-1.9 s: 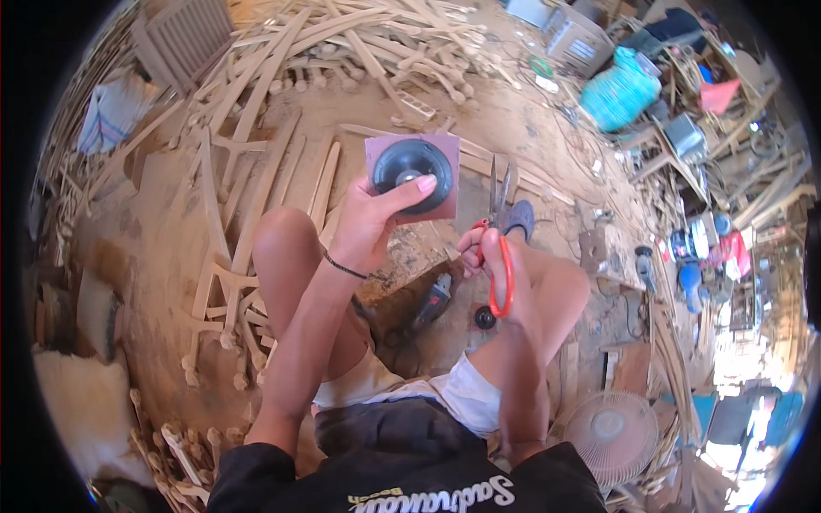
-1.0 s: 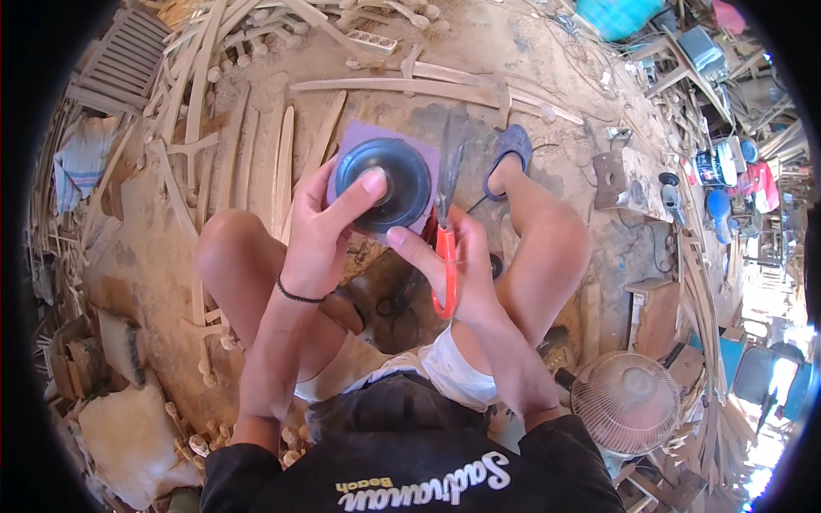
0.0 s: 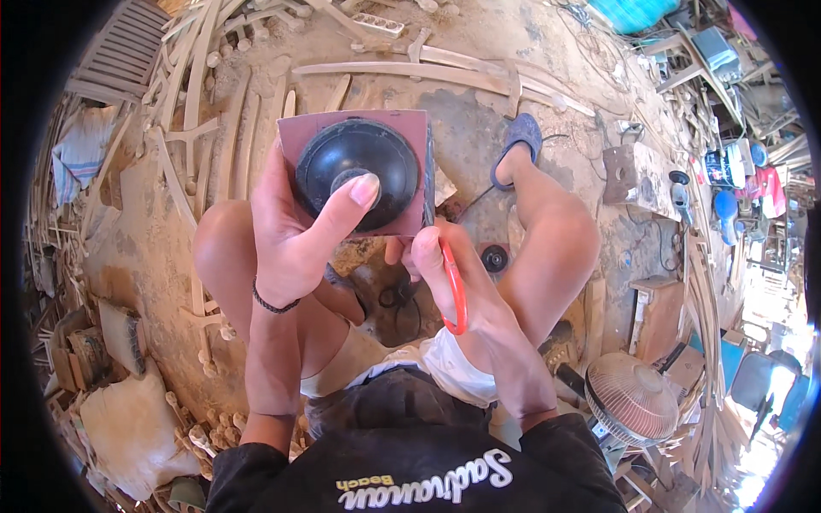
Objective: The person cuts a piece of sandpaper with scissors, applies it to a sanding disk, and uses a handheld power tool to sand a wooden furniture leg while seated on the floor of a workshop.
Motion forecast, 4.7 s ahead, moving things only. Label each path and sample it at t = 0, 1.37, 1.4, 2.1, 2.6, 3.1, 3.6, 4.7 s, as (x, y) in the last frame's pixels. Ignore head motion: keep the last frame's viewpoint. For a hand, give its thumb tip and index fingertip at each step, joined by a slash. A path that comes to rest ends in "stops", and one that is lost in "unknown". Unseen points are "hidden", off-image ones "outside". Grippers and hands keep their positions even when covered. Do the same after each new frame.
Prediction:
black sanding disk with maroon sandpaper: (357, 173) (361, 176) (363, 178) (365, 179) (360, 186) (351, 190) (342, 194) (330, 214)
red-handled scissors: (436, 233) (434, 229) (436, 230) (436, 225) (428, 225) (420, 228) (414, 230) (402, 238)
left hand: (363, 181)/(341, 130) (372, 186)/(355, 134) (373, 187)/(357, 135) (386, 197)/(378, 134) (380, 205)/(374, 142) (368, 215)/(369, 154) (361, 220)/(370, 153) (347, 248)/(365, 182)
right hand: (420, 232)/(389, 246) (422, 225)/(428, 269) (423, 225)/(427, 269) (428, 225)/(426, 268) (424, 229)/(420, 273) (416, 233)/(415, 276) (409, 237)/(415, 278) (398, 248)/(409, 286)

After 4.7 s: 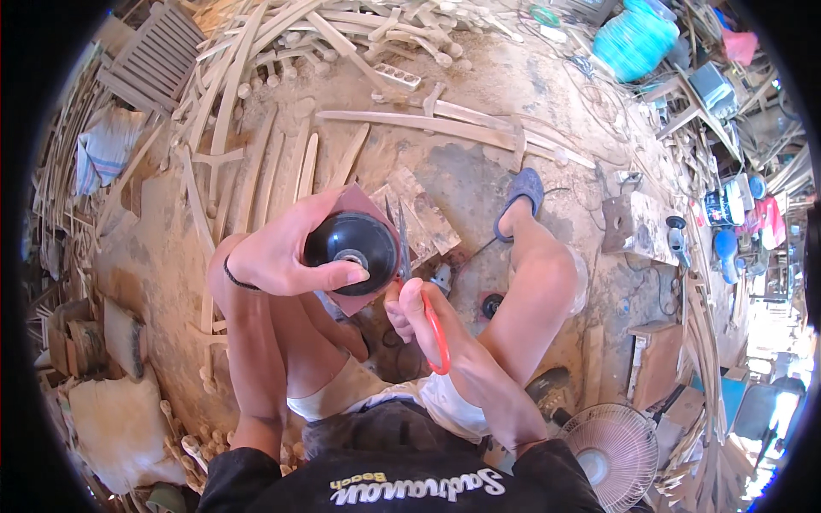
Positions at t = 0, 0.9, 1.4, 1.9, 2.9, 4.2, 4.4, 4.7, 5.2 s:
black sanding disk with maroon sandpaper: (350, 251) (350, 255) (350, 262) (370, 212) (385, 212) (387, 217) (386, 223) (381, 223) (374, 231)
red-handled scissors: (408, 278) (410, 284) (409, 288) (431, 265) (438, 258) (438, 258) (438, 262) (434, 262) (430, 266)
left hand: (362, 280)/(380, 227) (358, 286)/(376, 228) (359, 289)/(379, 236) (368, 211)/(370, 192) (406, 218)/(387, 182) (408, 228)/(396, 187) (409, 234)/(400, 194) (405, 236)/(400, 195) (397, 252)/(397, 210)
right hand: (404, 286)/(411, 321) (407, 290)/(415, 325) (406, 295)/(418, 328) (437, 274)/(415, 304) (442, 255)/(432, 303) (438, 255)/(435, 303) (440, 263)/(438, 302) (433, 258)/(436, 307) (433, 263)/(431, 312)

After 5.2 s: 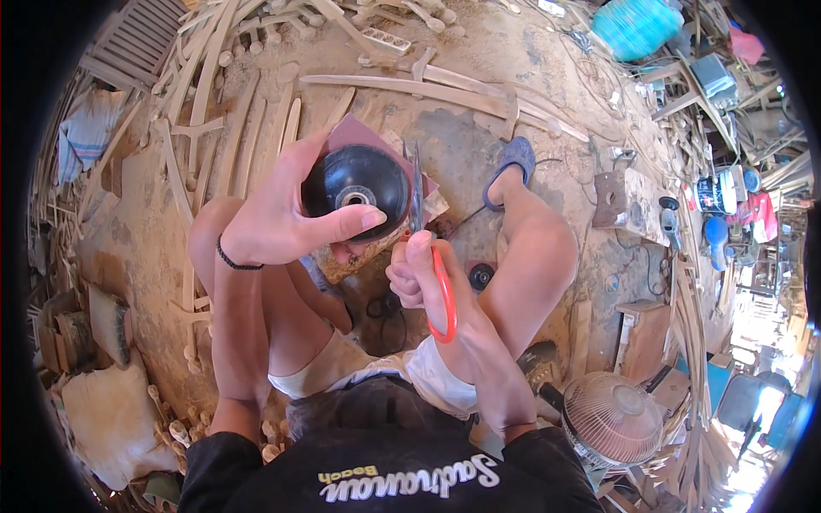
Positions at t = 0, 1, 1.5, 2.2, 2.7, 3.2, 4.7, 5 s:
black sanding disk with maroon sandpaper: (357, 192) (339, 211) (332, 218) (349, 162) (363, 167) (368, 171) (367, 180) (365, 181)
red-handled scissors: (418, 232) (400, 243) (397, 251) (414, 227) (416, 221) (424, 223) stops
left hand: (382, 215)/(382, 170) (357, 240)/(362, 198) (347, 254)/(360, 193) (355, 168)/(353, 137) (381, 168)/(363, 135) (392, 169)/(365, 139) (396, 187)/(378, 150) (396, 190)/(384, 154)
right hand: (422, 229)/(418, 283) (404, 246)/(405, 291) (391, 258)/(398, 293) (421, 228)/(397, 270) (418, 221)/(386, 259) (423, 219)/(403, 267) (423, 217)/(410, 273) (418, 223)/(415, 272)

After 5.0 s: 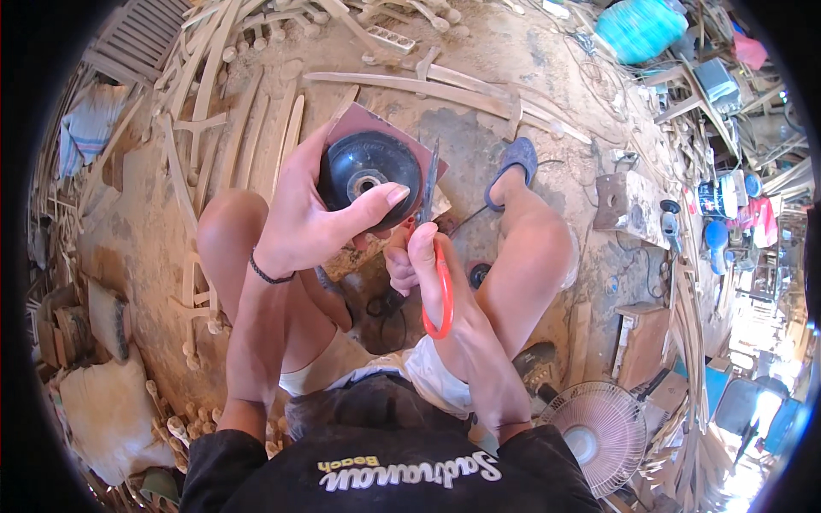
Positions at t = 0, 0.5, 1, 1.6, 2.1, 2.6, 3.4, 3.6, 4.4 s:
black sanding disk with maroon sandpaper: (371, 178) (368, 181) (363, 181) (357, 188) (353, 199) (346, 204) (342, 204) (339, 209) (383, 165)
red-handled scissors: (426, 224) (424, 222) (420, 225) (415, 230) (410, 234) (404, 238) (401, 243) (400, 246) (434, 213)
left hand: (401, 188)/(390, 152) (398, 193)/(390, 154) (391, 206)/(388, 155) (379, 219)/(381, 165) (373, 227)/(383, 168) (360, 238)/(369, 162) (352, 239)/(353, 177) (351, 244)/(355, 185) (400, 157)/(393, 130)
right hand: (422, 221)/(418, 270) (426, 215)/(416, 271) (422, 219)/(414, 273) (416, 232)/(413, 277) (407, 240)/(409, 279) (400, 243)/(409, 284) (395, 250)/(405, 288) (394, 251)/(405, 292) (434, 209)/(416, 259)

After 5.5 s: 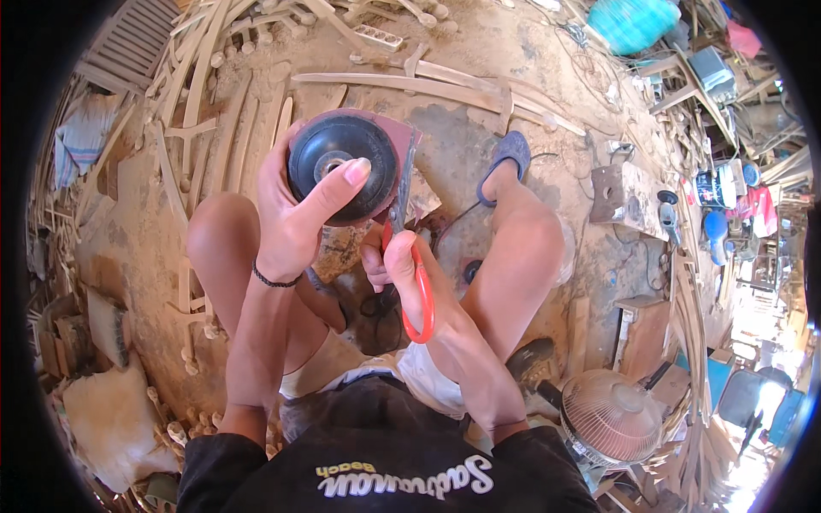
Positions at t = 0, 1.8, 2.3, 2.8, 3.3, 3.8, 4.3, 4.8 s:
black sanding disk with maroon sandpaper: (344, 168) (341, 181) (340, 190) (338, 190) (330, 198) (329, 202) (333, 206) (325, 208)
left hand: (362, 167)/(354, 129) (365, 199)/(364, 144) (359, 217)/(368, 161) (355, 222)/(368, 172) (347, 235)/(365, 175) (343, 244)/(361, 184) (343, 246)/(354, 192) (334, 246)/(344, 189)
right hand: (403, 238)/(377, 268) (411, 225)/(405, 280) (406, 232)/(402, 280) (403, 226)/(397, 283) (394, 236)/(393, 286) (393, 245)/(393, 287) (406, 239)/(396, 286) (391, 249)/(389, 290)

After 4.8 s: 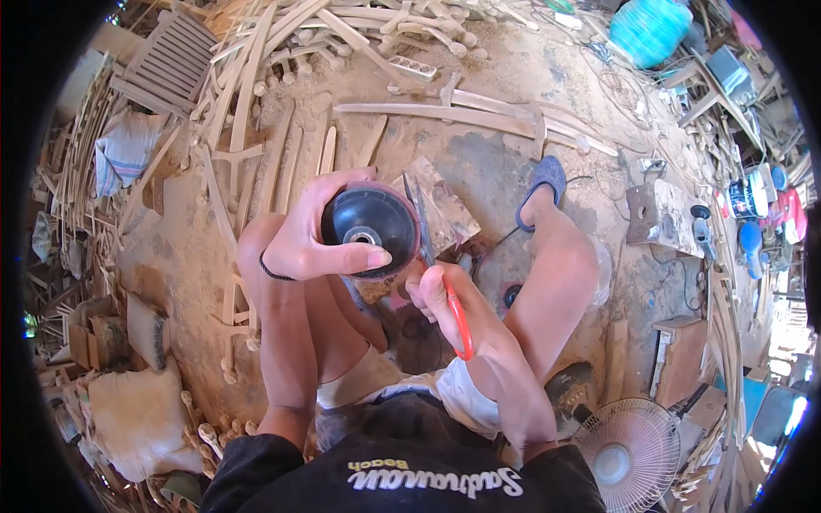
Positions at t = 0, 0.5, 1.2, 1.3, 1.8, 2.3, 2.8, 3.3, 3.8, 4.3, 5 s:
black sanding disk with maroon sandpaper: (371, 230) (372, 232) (378, 235) (379, 234) (377, 237) (366, 219) (338, 230) (370, 229) (399, 237) (392, 246) (382, 259)
red-handled scissors: (431, 264) (432, 263) (432, 263) (434, 261) (439, 268) (550, 228) (568, 338) hidden hidden hidden hidden
left hand: (379, 263)/(388, 213) (388, 258)/(394, 214) (392, 255)/(402, 214) (393, 256)/(403, 215) (391, 260)/(398, 216) (389, 243)/(373, 200) (360, 233)/(358, 252) (377, 243)/(363, 210) (405, 231)/(405, 214) (412, 301)/(410, 285) (328, 268)/(297, 261)
right hand: (430, 267)/(428, 306) (431, 266)/(444, 309) (438, 262)/(439, 310) (439, 260)/(444, 310) (438, 271)/(450, 316) (575, 223)/(497, 261) (567, 323)/(563, 333) (557, 362)/(566, 356) (488, 300)/(492, 300) (456, 269)/(458, 253) (439, 298)/(458, 303)

